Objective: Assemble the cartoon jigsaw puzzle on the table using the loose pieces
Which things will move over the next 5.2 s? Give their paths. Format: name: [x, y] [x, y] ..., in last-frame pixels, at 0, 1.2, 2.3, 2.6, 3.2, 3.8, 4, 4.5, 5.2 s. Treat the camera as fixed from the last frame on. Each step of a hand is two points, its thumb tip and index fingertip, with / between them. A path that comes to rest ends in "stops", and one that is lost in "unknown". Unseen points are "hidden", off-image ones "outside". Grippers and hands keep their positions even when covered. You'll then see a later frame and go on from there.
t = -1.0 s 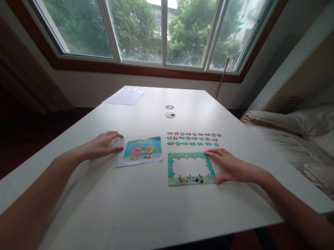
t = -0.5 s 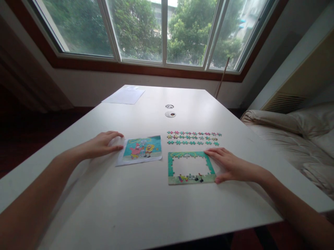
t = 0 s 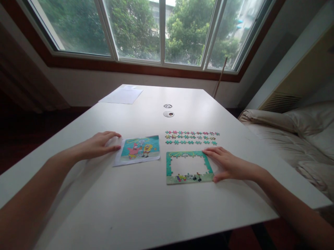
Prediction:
teal jigsaw piece: [183, 142] [183, 142] [183, 142] [183, 142] [183, 142] [176, 159] [172, 160] stops
left hand: [122, 145]/[121, 138] [135, 151]/[136, 143] [160, 193]/[171, 180] [162, 186]/[171, 170] stops
right hand: [215, 182]/[203, 153] [215, 182]/[203, 153] [214, 175]/[203, 151] [199, 145]/[197, 146] [185, 143]/[184, 142] [178, 158]/[176, 156] [173, 161]/[172, 157] [174, 156]/[174, 155] [173, 164]/[174, 163]

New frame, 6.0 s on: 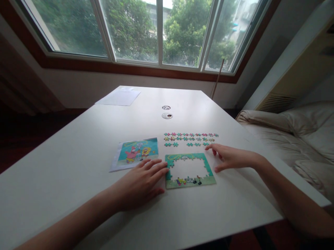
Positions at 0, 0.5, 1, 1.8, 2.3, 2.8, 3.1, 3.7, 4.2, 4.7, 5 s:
pink and teal jigsaw piece: [192, 135] [192, 135] [192, 135] [191, 134] [184, 141] [189, 169] [189, 169] [173, 168] stops
right hand: [216, 171]/[206, 152] [215, 180]/[203, 154] [214, 180]/[203, 155] [191, 135]/[190, 134] [187, 144]/[184, 144] [193, 164]/[193, 163] [192, 171]/[187, 169] [174, 168]/[175, 166] [173, 167]/[174, 166] [178, 172]/[177, 172] [178, 173]/[176, 173]

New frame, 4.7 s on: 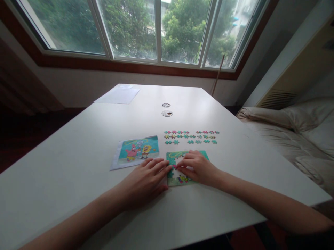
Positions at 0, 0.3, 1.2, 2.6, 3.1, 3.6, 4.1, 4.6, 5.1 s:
left hand: [166, 185]/[173, 169] [168, 183]/[173, 169] [164, 190]/[171, 179] [162, 191]/[172, 182] stops
right hand: [179, 170]/[178, 170] [180, 170]/[177, 170] [181, 170]/[177, 170] [182, 169]/[177, 167] [218, 134]/[217, 135] [211, 140]/[209, 141] stops

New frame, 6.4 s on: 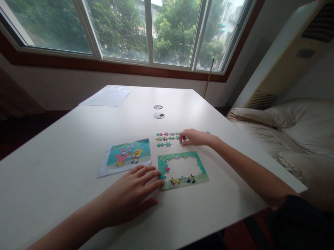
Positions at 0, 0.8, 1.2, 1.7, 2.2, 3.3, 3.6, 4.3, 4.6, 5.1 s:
teal jigsaw piece: [183, 144] [166, 173] [167, 174] stops
left hand: [155, 198]/[164, 185] [154, 198]/[164, 186] [155, 199]/[165, 185] [156, 199]/[164, 186] [155, 199]/[164, 186] [156, 205]/[166, 183] [158, 204]/[167, 183] [159, 210]/[167, 183] [156, 210]/[167, 183] [156, 210]/[166, 183]
right hand: [183, 145]/[181, 143] [168, 172]/[162, 168] [168, 174]/[164, 173] [168, 176]/[167, 171] [170, 171]/[170, 169] [205, 177]/[195, 154] unknown

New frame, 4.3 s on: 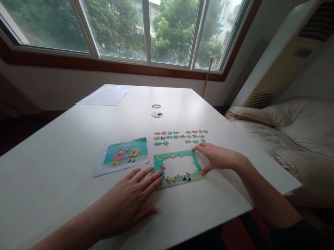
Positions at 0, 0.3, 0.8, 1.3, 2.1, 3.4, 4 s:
pale blue patterned jigsaw piece: [206, 131] [206, 131] [206, 131] [206, 131] [208, 131] [210, 134] [213, 139]
left hand: [156, 208]/[164, 181] [153, 208]/[164, 181] [153, 208]/[164, 181] [149, 198]/[159, 172] [149, 198]/[159, 173] stops
right hand: [203, 175]/[193, 152] [203, 176]/[192, 152] [202, 177]/[193, 153] [212, 132]/[207, 129] [208, 133]/[210, 133] [209, 136]/[213, 137] [213, 142]/[212, 140]

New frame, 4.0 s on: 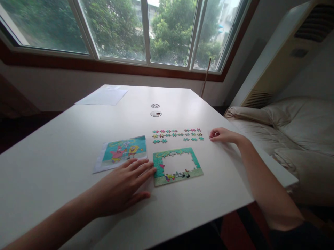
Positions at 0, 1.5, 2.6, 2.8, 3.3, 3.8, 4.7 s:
pale blue patterned jigsaw piece: [211, 137] [186, 149] [176, 169] stops
right hand: [211, 140]/[210, 138] [190, 150]/[185, 151] [177, 170]/[174, 169] [177, 171]/[175, 168] [191, 171]/[181, 150] [199, 173]/[189, 147] [177, 129]/[176, 130]

